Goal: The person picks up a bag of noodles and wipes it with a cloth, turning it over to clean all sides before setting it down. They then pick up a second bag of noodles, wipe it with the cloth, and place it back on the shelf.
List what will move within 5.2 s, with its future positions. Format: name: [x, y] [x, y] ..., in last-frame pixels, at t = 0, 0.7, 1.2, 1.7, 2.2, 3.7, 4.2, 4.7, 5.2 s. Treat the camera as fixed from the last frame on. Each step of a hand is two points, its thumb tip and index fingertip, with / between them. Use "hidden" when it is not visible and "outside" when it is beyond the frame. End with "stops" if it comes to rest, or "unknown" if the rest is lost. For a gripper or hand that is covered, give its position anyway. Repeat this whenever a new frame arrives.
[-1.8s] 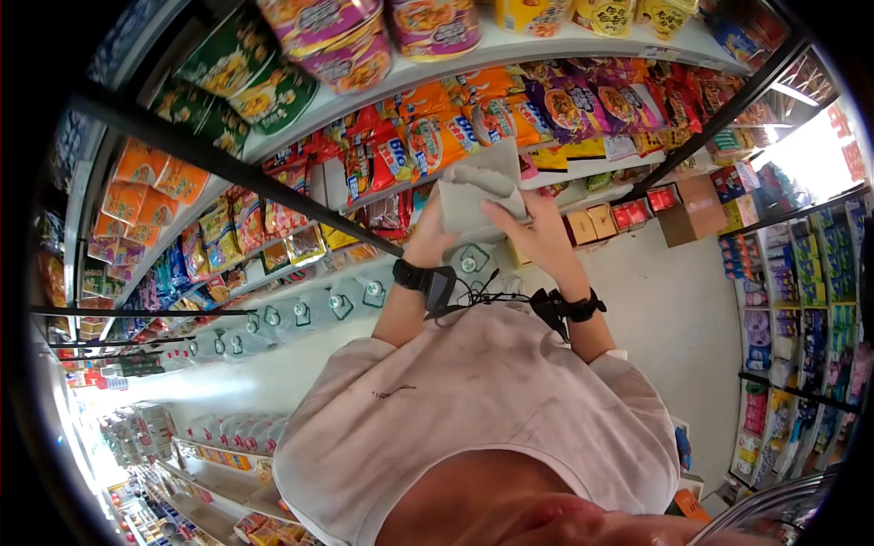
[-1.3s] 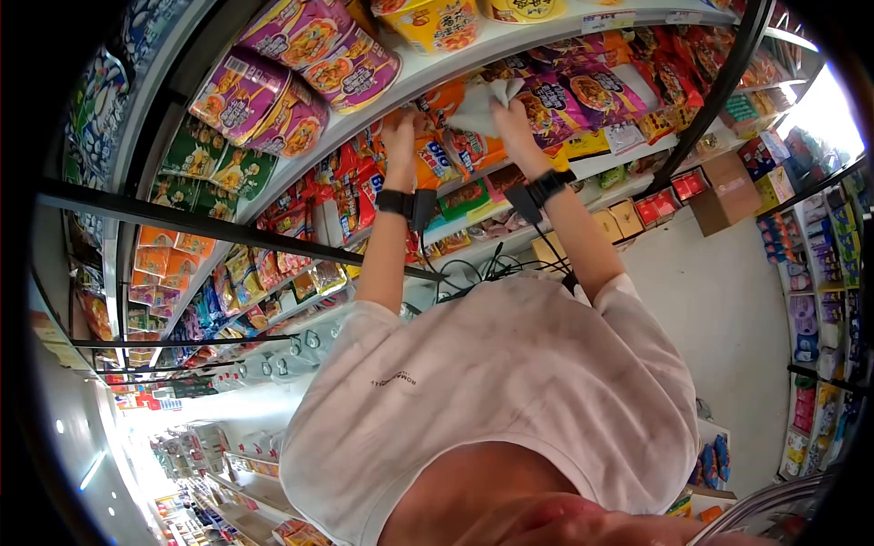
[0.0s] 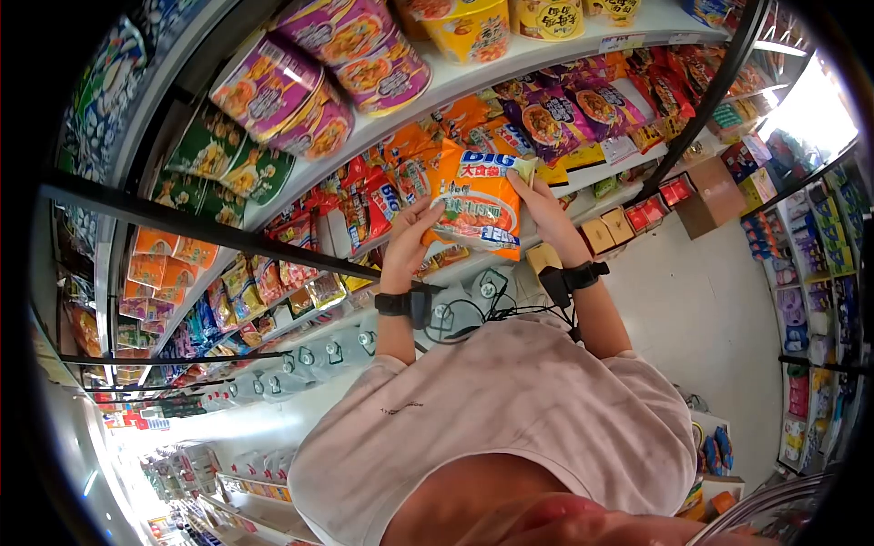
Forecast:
gray cloth: [524, 169] [454, 315] [532, 349] [634, 389] [651, 400] [680, 392] [620, 386] [552, 408] [559, 407]
orange BIG noodle bag: [477, 202] [392, 343] [445, 392] [540, 435] [558, 448] [550, 379] [545, 414] [535, 394] [530, 339]
left hand: [439, 205]/[445, 193] [385, 327]/[397, 307] [428, 368]/[442, 338] [517, 403]/[535, 386] [546, 425]/[562, 401] [483, 369]/[515, 339] [531, 397]/[560, 366] [501, 370]/[547, 324] [468, 320]/[516, 303]
right hand: [511, 172]/[500, 175] [436, 305]/[439, 298] [520, 356]/[522, 338] [632, 403]/[630, 373] [648, 414]/[644, 384] [696, 417]/[702, 374] [597, 408]/[631, 361] [516, 428]/[518, 391] [521, 420]/[533, 391]

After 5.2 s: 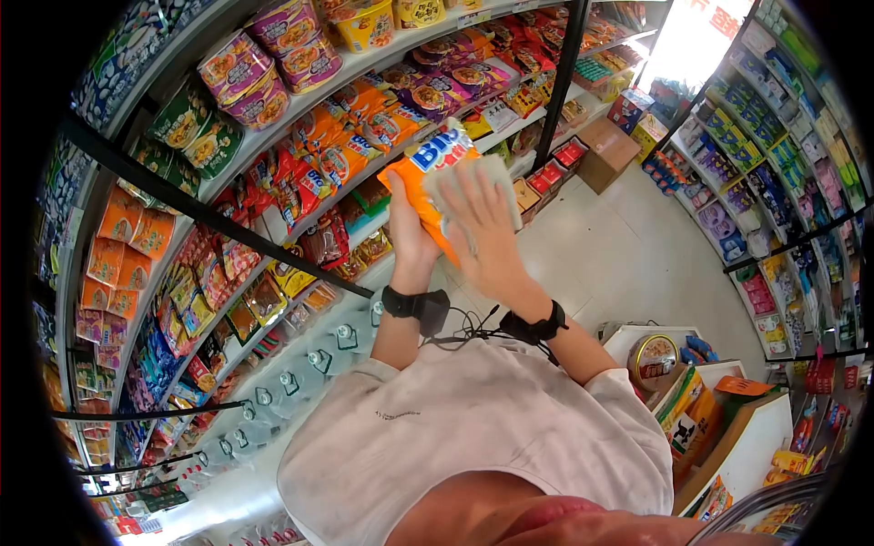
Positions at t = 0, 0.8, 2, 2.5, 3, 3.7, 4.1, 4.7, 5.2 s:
gray cloth: [475, 195] [573, 217] [549, 193] [543, 211] [573, 268] [723, 401] [679, 370] [686, 368] [658, 289]
orange BIG noodle bag: [442, 188] [528, 167] [531, 160] [486, 173] [523, 201] [667, 308] [697, 328] [689, 341] [615, 307]
left hand: [389, 172]/[423, 160] [456, 158]/[484, 139] [514, 160]/[530, 146] [456, 166]/[481, 162] [488, 202]/[510, 191] [650, 309]/[661, 293] [683, 346]/[693, 323] [664, 361]/[677, 314] [592, 344]/[634, 295]
right hand: [451, 225]/[448, 183] [602, 191]/[587, 174] [520, 225]/[514, 184] [512, 206]/[529, 192] [536, 257]/[563, 231] [715, 397]/[726, 381] [656, 378]/[684, 356] [669, 379]/[703, 357] [661, 293]/[659, 277]

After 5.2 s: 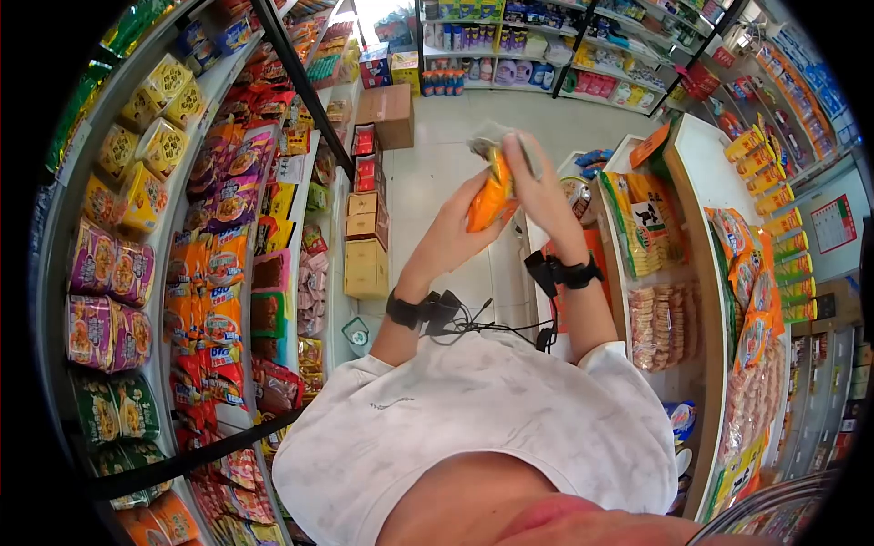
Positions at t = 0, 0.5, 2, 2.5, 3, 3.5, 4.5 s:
gray cloth: [505, 145] [531, 182] [724, 308] [715, 243] [703, 200] [702, 210] [748, 265]
orange BIG noodle bag: [492, 188] [442, 190] [712, 268] [726, 215] [671, 164] [659, 161] [718, 230]
left hand: [507, 228]/[495, 166] [445, 208]/[431, 163] [709, 259]/[705, 233] [714, 210]/[712, 209] [657, 127]/[669, 142] [656, 135]/[661, 138] [725, 216]/[729, 213]
right hand: [510, 143]/[498, 137] [556, 177]/[531, 163] [724, 289]/[725, 275] [695, 242]/[730, 227] [691, 187]/[686, 195] [709, 207]/[706, 213] [739, 252]/[743, 252]

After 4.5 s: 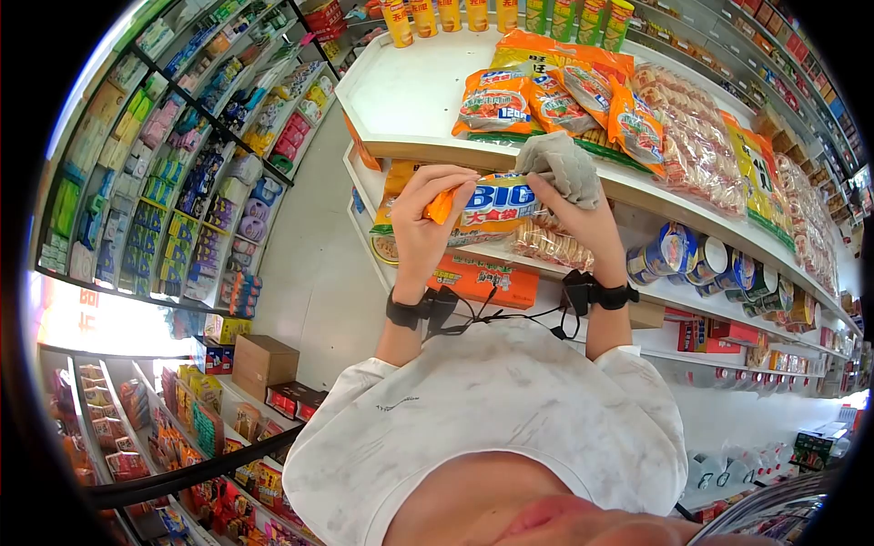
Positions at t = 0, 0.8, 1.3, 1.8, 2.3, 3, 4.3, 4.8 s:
gray cloth: [560, 167] [594, 163] [595, 171] [556, 172] [478, 207] [486, 198] [524, 182] [455, 230]
orange BIG noodle bag: [489, 209] [516, 209] [505, 221] [489, 205] [467, 237] [470, 230] [444, 193] [372, 208]
left hand: [472, 188]/[471, 176] [488, 191]/[489, 175] [472, 188]/[472, 184] [465, 203]/[469, 189] [454, 200]/[453, 198] [461, 188]/[461, 184] [389, 191]/[396, 174] [350, 231]/[350, 208]
right hand: [535, 180]/[537, 163] [567, 160]/[576, 145] [568, 168]/[570, 155] [536, 191]/[528, 166] [488, 212]/[485, 185] [486, 206]/[482, 179] [511, 192]/[506, 184] [439, 223]/[449, 202]

